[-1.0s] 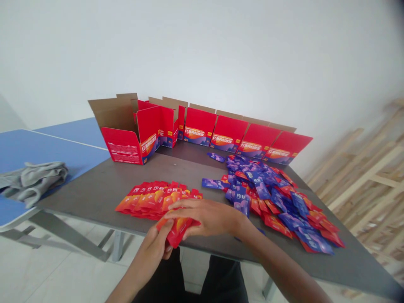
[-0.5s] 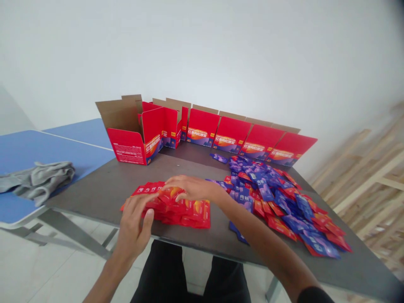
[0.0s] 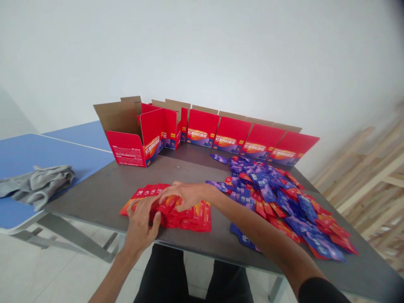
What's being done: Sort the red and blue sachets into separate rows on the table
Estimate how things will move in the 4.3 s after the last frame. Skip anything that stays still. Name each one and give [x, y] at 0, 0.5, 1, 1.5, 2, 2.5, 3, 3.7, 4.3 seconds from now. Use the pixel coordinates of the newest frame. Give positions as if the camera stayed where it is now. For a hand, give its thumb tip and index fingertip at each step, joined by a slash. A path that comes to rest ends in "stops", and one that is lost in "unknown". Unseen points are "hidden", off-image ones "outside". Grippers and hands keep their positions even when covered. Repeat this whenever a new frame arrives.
blue sachet: [218, 186] [218, 186] [218, 186] [218, 186] [218, 186] [217, 186] [205, 178] [194, 174] [161, 171]
left hand: [159, 212]/[160, 200] [161, 213]/[164, 205] [165, 214]/[167, 206] [169, 217]/[170, 206] [168, 217]/[170, 207] [161, 220]/[165, 210] [149, 218]/[151, 208] [136, 165]/[146, 171] [154, 169]/[163, 176]
right hand: [177, 209]/[162, 209] [176, 206]/[166, 207] [182, 194]/[178, 188] [181, 195]/[178, 189] [182, 194]/[179, 189] [216, 191]/[213, 180] [210, 183]/[201, 176] [187, 179]/[189, 173] [165, 176]/[162, 167]

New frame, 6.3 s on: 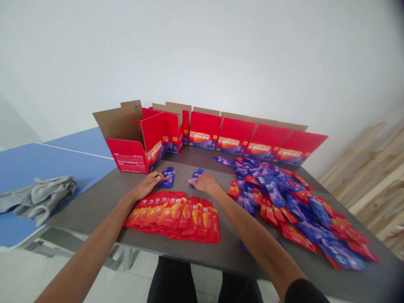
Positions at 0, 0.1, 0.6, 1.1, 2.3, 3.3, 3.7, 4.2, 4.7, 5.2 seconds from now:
blue sachet: hidden [194, 176] [178, 177] stops
blue sachet: [249, 200] [249, 200] [249, 200] [249, 200] [249, 202] [188, 179] stops
blue sachet: hidden hidden hidden hidden hidden [243, 200] [245, 202] [248, 200] [204, 178] [198, 180]

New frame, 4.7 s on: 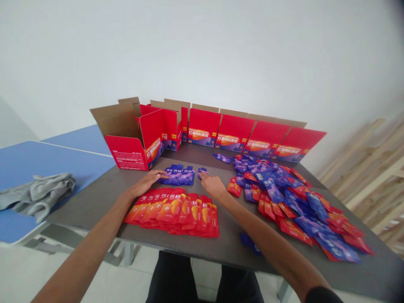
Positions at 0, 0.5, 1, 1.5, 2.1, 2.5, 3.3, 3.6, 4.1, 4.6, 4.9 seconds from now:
blue sachet: [266, 181] [266, 181] [267, 181] [266, 180] [207, 176] stops
blue sachet: hidden hidden hidden hidden hidden hidden hidden [275, 173] [195, 165] [173, 173] [172, 174]
right hand: [203, 182]/[199, 176] [213, 179]/[212, 172] [264, 188]/[277, 174] [259, 180]/[268, 171] [200, 172]/[211, 171] [219, 166]/[227, 167] unknown

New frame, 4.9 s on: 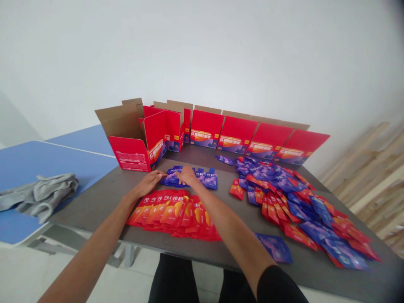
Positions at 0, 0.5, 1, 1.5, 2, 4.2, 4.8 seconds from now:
blue sachet: hidden hidden [243, 170] [220, 166] [189, 175] [185, 175] [185, 175]
right hand: [175, 174]/[177, 179] [218, 162]/[218, 165] [236, 174]/[242, 170] [218, 168]/[217, 166] [190, 180]/[188, 177] [192, 175]/[203, 169] [190, 173]/[198, 172]

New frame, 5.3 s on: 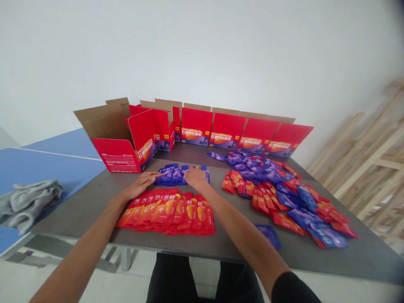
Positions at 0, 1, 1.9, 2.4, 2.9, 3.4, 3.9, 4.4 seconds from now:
blue sachet: hidden [253, 164] [201, 174] [198, 174] [190, 174] stops
right hand: [186, 172]/[191, 170] [249, 164]/[255, 162] [194, 174]/[204, 172] [194, 169]/[203, 167] [185, 186]/[184, 169] [184, 175]/[188, 164] [195, 175]/[194, 170] [197, 174]/[195, 168]

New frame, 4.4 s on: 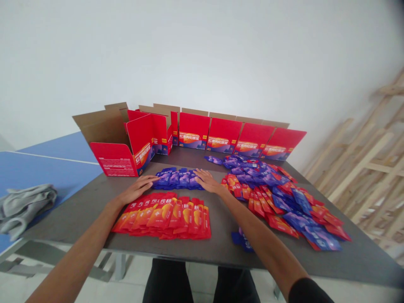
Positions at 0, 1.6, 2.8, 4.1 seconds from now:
blue sachet: hidden [242, 166] [168, 176] [166, 177]
right hand: [194, 178]/[193, 172] [234, 161]/[235, 171] [162, 181]/[174, 173] [246, 172]/[251, 169]

